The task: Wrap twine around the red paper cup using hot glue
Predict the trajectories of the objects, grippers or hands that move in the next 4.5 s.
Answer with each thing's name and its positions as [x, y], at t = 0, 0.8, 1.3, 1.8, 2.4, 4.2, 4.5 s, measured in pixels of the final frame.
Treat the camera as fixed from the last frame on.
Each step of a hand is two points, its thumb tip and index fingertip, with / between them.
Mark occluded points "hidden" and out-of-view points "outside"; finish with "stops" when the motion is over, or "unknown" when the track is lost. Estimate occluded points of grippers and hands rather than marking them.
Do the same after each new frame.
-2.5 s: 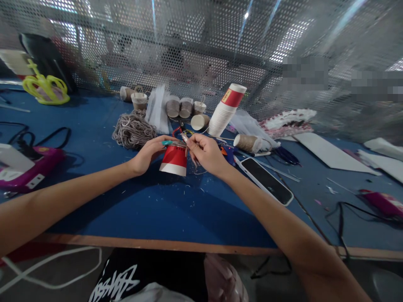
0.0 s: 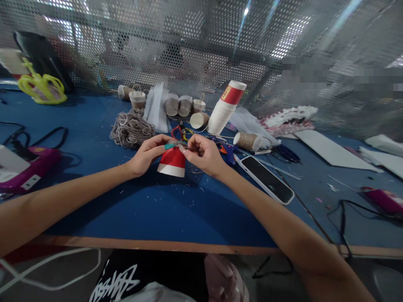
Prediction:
red and white paper cup: [173, 160] [172, 161] [172, 160] [172, 160] [173, 158] [148, 127] [162, 137]
blue hot glue gun: [227, 154] [227, 154] [227, 154] [227, 154] [227, 154] [221, 144] [223, 143]
strand of grey twine: [191, 159] [186, 151] [187, 151] [188, 150] [194, 145] [173, 149] [173, 157]
left hand: [172, 148]/[175, 143] [171, 146]/[174, 143] [169, 147]/[174, 143] [165, 145]/[172, 144] [175, 164]/[174, 144] [154, 132]/[144, 114] [163, 140]/[161, 133]
right hand: [180, 152]/[191, 151] [185, 154]/[193, 155] [186, 154]/[193, 155] [189, 154]/[189, 151] [201, 145]/[201, 134] [213, 147]/[233, 143] [220, 146]/[229, 144]

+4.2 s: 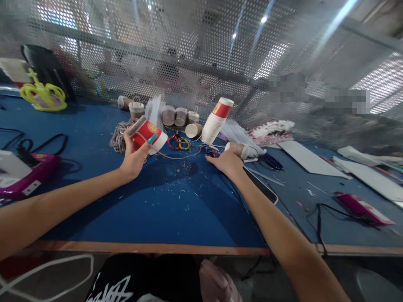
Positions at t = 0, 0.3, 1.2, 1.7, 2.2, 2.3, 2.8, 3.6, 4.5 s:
red and white paper cup: [147, 136] [160, 145] [187, 168] [175, 148] [172, 152] stops
blue hot glue gun: [213, 153] [215, 151] [210, 149] [238, 136] [211, 146] stops
strand of grey twine: [170, 156] [169, 163] [179, 180] [169, 171] stops
left hand: [153, 140]/[144, 124] [160, 148]/[159, 141] [184, 180]/[194, 159] [178, 154]/[176, 144] [174, 157]/[172, 147] stops
right hand: [206, 155]/[224, 152] [212, 154]/[220, 153] [202, 151]/[218, 142] [228, 141]/[254, 134] [202, 154]/[227, 142] [201, 156]/[224, 143] [201, 158]/[220, 145] [202, 159]/[218, 146] [205, 157]/[221, 146]

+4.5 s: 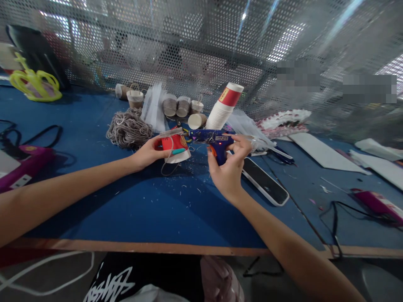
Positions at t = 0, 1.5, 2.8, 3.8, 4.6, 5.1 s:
red and white paper cup: [175, 146] [176, 146] [172, 154] [170, 158] [168, 153] [167, 156]
blue hot glue gun: [215, 140] [218, 139] [212, 152] stops
strand of grey twine: [167, 166] [166, 167] [176, 169] [175, 172] [174, 172] [177, 173]
left hand: [176, 152]/[175, 140] [176, 156]/[176, 139] [173, 160]/[179, 147] [171, 159]/[178, 153] [166, 150]/[178, 149] [165, 152]/[179, 152]
right hand: [209, 150]/[228, 137] [214, 149]/[229, 136] [189, 172]/[196, 165] [192, 177]/[198, 178] [199, 180]/[201, 182] [198, 177]/[198, 178]

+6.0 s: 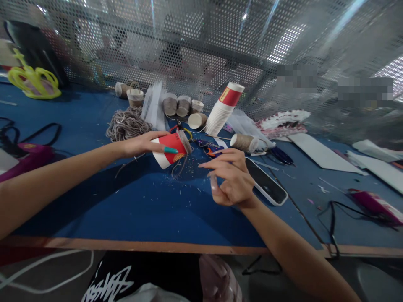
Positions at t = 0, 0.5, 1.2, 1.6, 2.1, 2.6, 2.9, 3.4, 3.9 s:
red and white paper cup: [171, 148] [178, 149] [178, 149] [178, 149] [179, 149] [175, 143] [173, 141] [168, 133] [170, 134]
strand of grey twine: [179, 168] [183, 166] [183, 167] [183, 167] [183, 167] [181, 166] [181, 163] [179, 157] [179, 157]
left hand: [169, 151]/[177, 143] [177, 161]/[181, 137] [178, 160]/[181, 135] [180, 161]/[182, 135] [179, 159]/[181, 135] [178, 153]/[174, 133] [174, 145]/[173, 136] [167, 135]/[168, 133] [167, 133]/[170, 133]
right hand: [209, 176]/[210, 178] [195, 162]/[210, 160] [199, 158]/[213, 157] [199, 157]/[213, 159] [197, 160]/[211, 161] [222, 150]/[220, 152] [213, 148]/[208, 146] [220, 147]/[209, 145] [206, 147]/[210, 145]

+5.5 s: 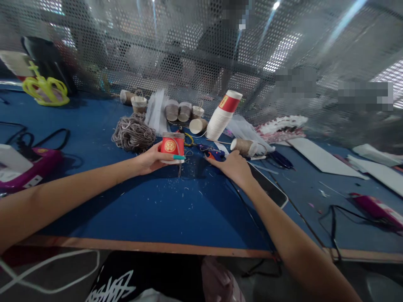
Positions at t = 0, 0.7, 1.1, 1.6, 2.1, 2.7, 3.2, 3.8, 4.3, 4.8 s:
blue hot glue gun: hidden [224, 147] [226, 144] [231, 138] [222, 143] [213, 146] stops
left hand: [176, 158]/[177, 144] [177, 159]/[180, 146] [177, 158]/[180, 146] [176, 158]/[180, 146] [178, 162]/[181, 150] [183, 162]/[182, 151] [184, 161]/[183, 151] [182, 161]/[182, 150] [181, 160]/[181, 148] [180, 160]/[180, 146]

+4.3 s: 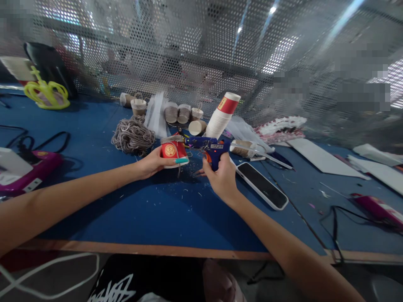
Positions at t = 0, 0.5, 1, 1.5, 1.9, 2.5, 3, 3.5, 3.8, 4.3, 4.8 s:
blue hot glue gun: [212, 147] [213, 146] [213, 146] [215, 145] [216, 145] [216, 145] [217, 148] [213, 163] [208, 155] stops
left hand: [180, 162]/[180, 150] [179, 161]/[179, 148] [178, 163]/[180, 150] [178, 162]/[178, 148] [177, 163]/[179, 146] [176, 165]/[179, 149] [174, 157]/[176, 144] [175, 149]/[173, 145] [176, 147]/[173, 147] [173, 144]/[169, 146] [172, 145]/[173, 148]
right hand: [203, 159]/[211, 156] [204, 159]/[211, 156] [204, 158]/[210, 155] [205, 158]/[211, 153] [206, 158]/[211, 153] [207, 158]/[215, 155] [205, 152]/[218, 155] [204, 165]/[207, 156] [196, 173]/[195, 164] [199, 177]/[195, 169] [196, 177]/[195, 175]

